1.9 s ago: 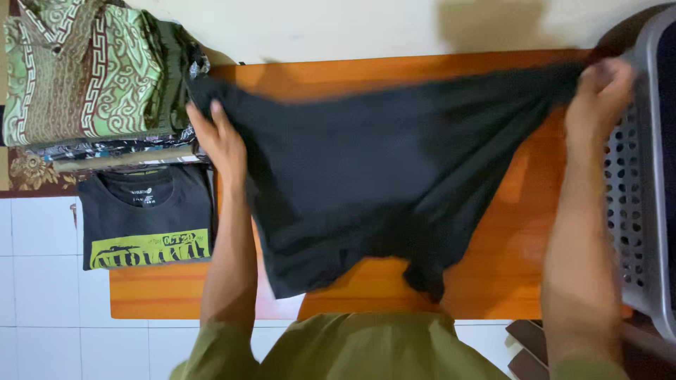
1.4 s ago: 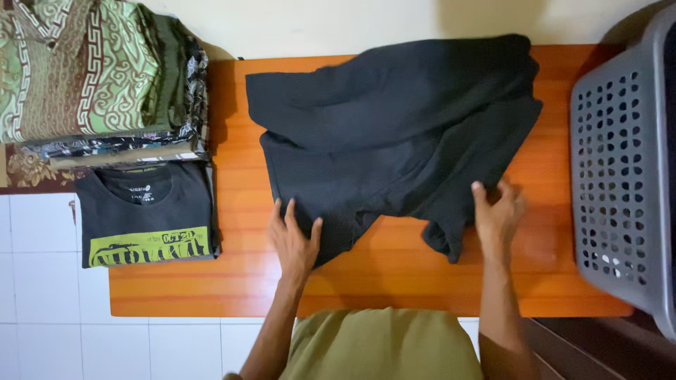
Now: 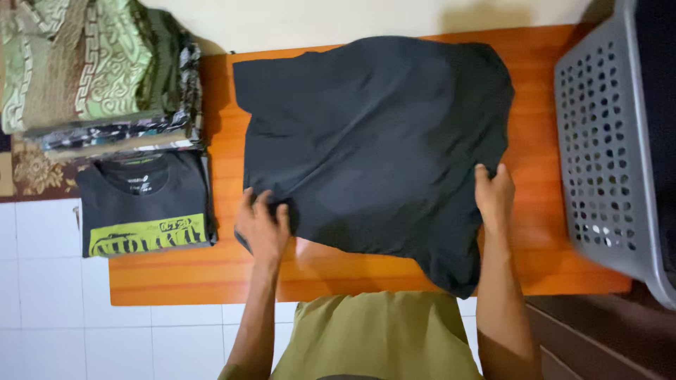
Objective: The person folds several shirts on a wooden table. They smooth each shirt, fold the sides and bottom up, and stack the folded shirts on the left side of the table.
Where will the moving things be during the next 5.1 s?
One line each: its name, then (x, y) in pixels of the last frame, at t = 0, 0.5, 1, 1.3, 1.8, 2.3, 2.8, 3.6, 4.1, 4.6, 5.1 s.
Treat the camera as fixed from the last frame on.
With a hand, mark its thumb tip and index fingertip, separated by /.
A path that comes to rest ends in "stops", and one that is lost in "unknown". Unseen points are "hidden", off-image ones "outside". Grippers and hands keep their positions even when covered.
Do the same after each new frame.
plain black T-shirt: (377, 156) (370, 157) (369, 160) (375, 161) (377, 168) (374, 167) (373, 169) (383, 138) (375, 133) (374, 145) (371, 137)
left hand: (280, 207)/(262, 192) (296, 208)/(271, 188) (303, 262)/(291, 239) (296, 261)/(292, 254) (273, 261)/(245, 256) (237, 255)/(233, 250) (237, 262)/(226, 259) (282, 128)/(256, 111) (285, 224)/(269, 202) (247, 255)/(242, 251) (234, 192)/(229, 185)
right hand: (478, 166)/(488, 170) (509, 196)/(492, 189) (533, 195)/(515, 193) (499, 228)/(507, 227) (494, 260)/(494, 259) (518, 250)/(520, 262) (519, 267)/(530, 279) (465, 103)/(490, 80) (464, 210)/(480, 193) (506, 274)/(511, 269) (526, 150)/(515, 152)

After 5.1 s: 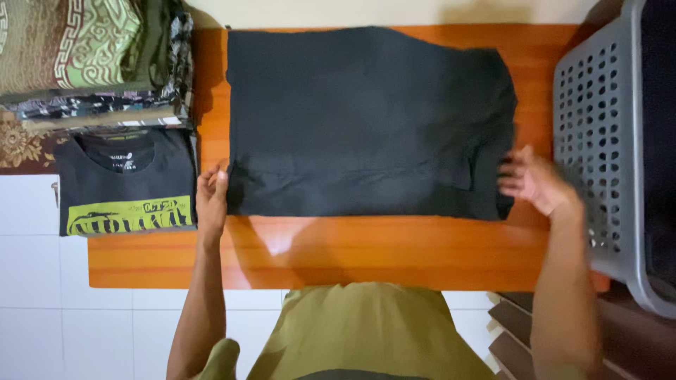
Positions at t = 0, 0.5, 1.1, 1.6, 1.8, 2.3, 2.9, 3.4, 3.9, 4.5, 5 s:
plain black T-shirt: (370, 129) (372, 126) (377, 128) (369, 128) (373, 131) (360, 141) (365, 135) (368, 133) (366, 139) (374, 183) (375, 201)
left hand: (226, 174)/(221, 166) (237, 184)/(224, 177) (286, 198)/(277, 183) (266, 208)/(248, 183) (261, 191)/(238, 171) (445, 188)/(446, 176) (438, 137)/(435, 130) (424, 200)/(433, 189) (414, 203)/(417, 172) (291, 225)/(268, 203) (268, 117)/(255, 95)
right hand: (523, 153)/(512, 155) (497, 173)/(506, 176) (461, 189)/(471, 182) (448, 231)/(468, 204) (471, 223)/(490, 204) (487, 153)/(504, 135) (508, 124)/(515, 118) (516, 211)/(513, 196) (444, 180)/(459, 159) (458, 234)/(475, 216) (461, 124)/(470, 113)

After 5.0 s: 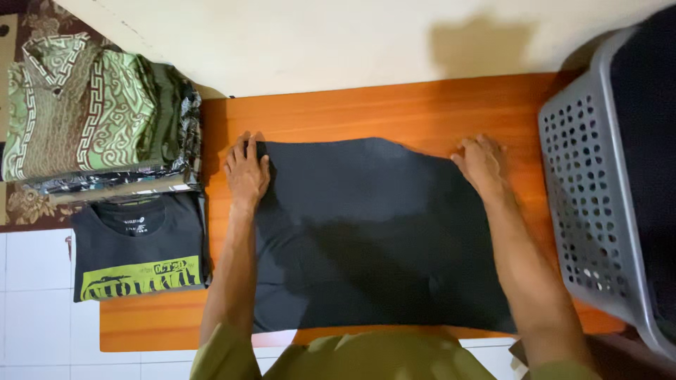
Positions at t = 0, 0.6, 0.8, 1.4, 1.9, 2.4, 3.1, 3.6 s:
plain black T-shirt: (375, 234) (388, 217) (387, 218) (374, 223) (377, 214) (374, 212) (368, 197) (373, 216)
left hand: (266, 156)/(253, 136) (261, 141)/(254, 128) (260, 142)/(252, 128) (422, 140)/(411, 133) (384, 102)/(380, 76) (260, 137)/(247, 129) (243, 133)/(242, 115) (236, 193)/(241, 176)
right hand: (455, 155)/(463, 144) (528, 115)/(532, 117) (535, 131)/(539, 133) (469, 146)/(480, 139) (528, 68)/(533, 67) (478, 83)/(483, 85) (475, 63)/(481, 60) (520, 167)/(520, 156)

